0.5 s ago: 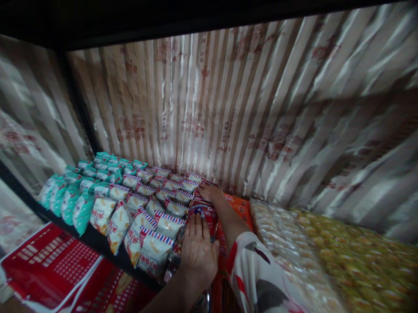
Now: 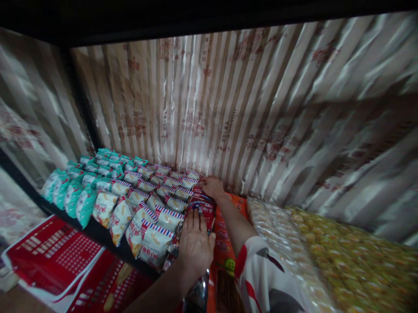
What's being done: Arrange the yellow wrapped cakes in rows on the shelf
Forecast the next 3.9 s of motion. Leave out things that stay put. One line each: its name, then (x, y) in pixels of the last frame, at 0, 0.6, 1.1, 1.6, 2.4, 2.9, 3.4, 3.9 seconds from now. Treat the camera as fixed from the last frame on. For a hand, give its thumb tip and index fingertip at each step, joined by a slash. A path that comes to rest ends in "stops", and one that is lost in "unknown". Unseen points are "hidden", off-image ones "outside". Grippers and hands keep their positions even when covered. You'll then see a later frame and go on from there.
left hand: (212, 233)/(202, 215) (209, 232)/(200, 215) (206, 226)/(199, 217) (208, 228)/(201, 216) (209, 225)/(203, 217) (210, 227)/(206, 216) (210, 243)/(205, 225) (204, 254)/(202, 232)
right hand: (202, 182)/(202, 180) (209, 196)/(206, 190) (215, 238)/(211, 228) (217, 233)/(209, 225) (217, 216)/(211, 206) (219, 222)/(211, 213) (220, 231)/(208, 221) (222, 238)/(207, 230)

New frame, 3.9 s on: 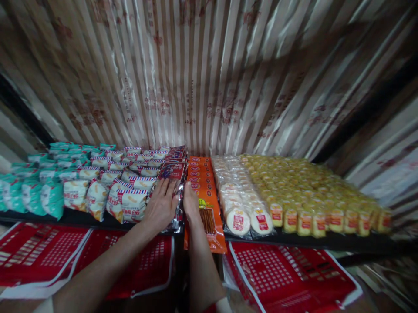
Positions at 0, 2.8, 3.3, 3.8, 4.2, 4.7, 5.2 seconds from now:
right hand: (189, 182)/(180, 183) (193, 198)/(195, 197) (195, 198)/(196, 198) (200, 197)/(199, 193) (206, 201)/(201, 198) (204, 205)/(200, 201) (203, 205)/(199, 201)

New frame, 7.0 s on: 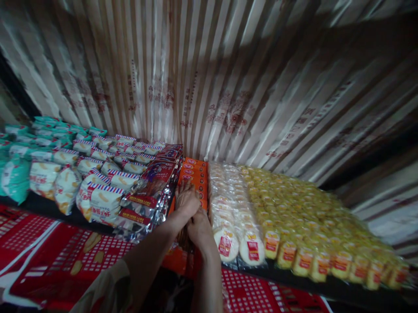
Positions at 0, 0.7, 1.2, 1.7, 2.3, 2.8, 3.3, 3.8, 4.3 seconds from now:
left hand: (195, 191)/(194, 185) (176, 248)/(188, 231) (177, 234)/(186, 220) (200, 189)/(201, 181) (204, 175)/(202, 169) (204, 176)/(202, 170) (204, 176)/(202, 170) (205, 174)/(203, 168) (188, 232)/(200, 215)
right hand: (191, 214)/(185, 206) (193, 204)/(191, 198) (187, 203)/(187, 194) unknown

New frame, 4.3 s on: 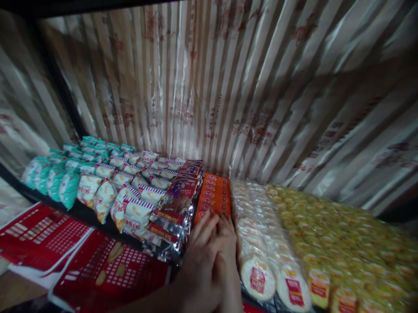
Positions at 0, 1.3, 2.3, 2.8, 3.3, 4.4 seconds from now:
orange snack packets: (212, 222) (203, 226) stops
left hand: (218, 258)/(230, 241) outside outside outside unknown

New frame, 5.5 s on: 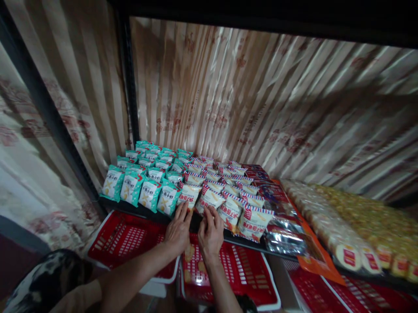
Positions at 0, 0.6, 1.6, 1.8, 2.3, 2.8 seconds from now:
left hand: (183, 227)/(192, 212) (172, 233)/(182, 220) (152, 226)/(162, 206) (147, 218)/(155, 198) (140, 224)/(153, 205) (100, 253)/(117, 238)
right hand: (206, 221)/(205, 207) (207, 222)/(205, 209) (204, 222)/(205, 211) (203, 222)/(203, 211) (203, 223)/(201, 213) (199, 233)/(198, 220)

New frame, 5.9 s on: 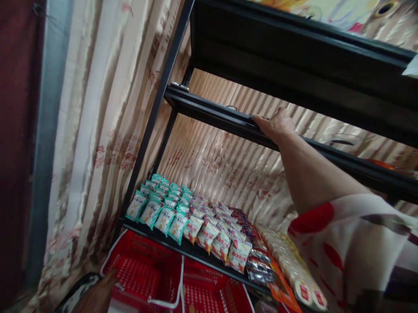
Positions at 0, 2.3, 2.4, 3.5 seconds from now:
smartphone in patterned case: (263, 121) (269, 119) (270, 119) (204, 228)
left hand: (108, 289)/(122, 277) (111, 287)/(121, 282) (111, 287)/(120, 286) (148, 291)/(151, 274)
right hand: (254, 117)/(277, 115) (266, 122)/(262, 129) (266, 124)/(286, 125) (229, 253)/(219, 245)

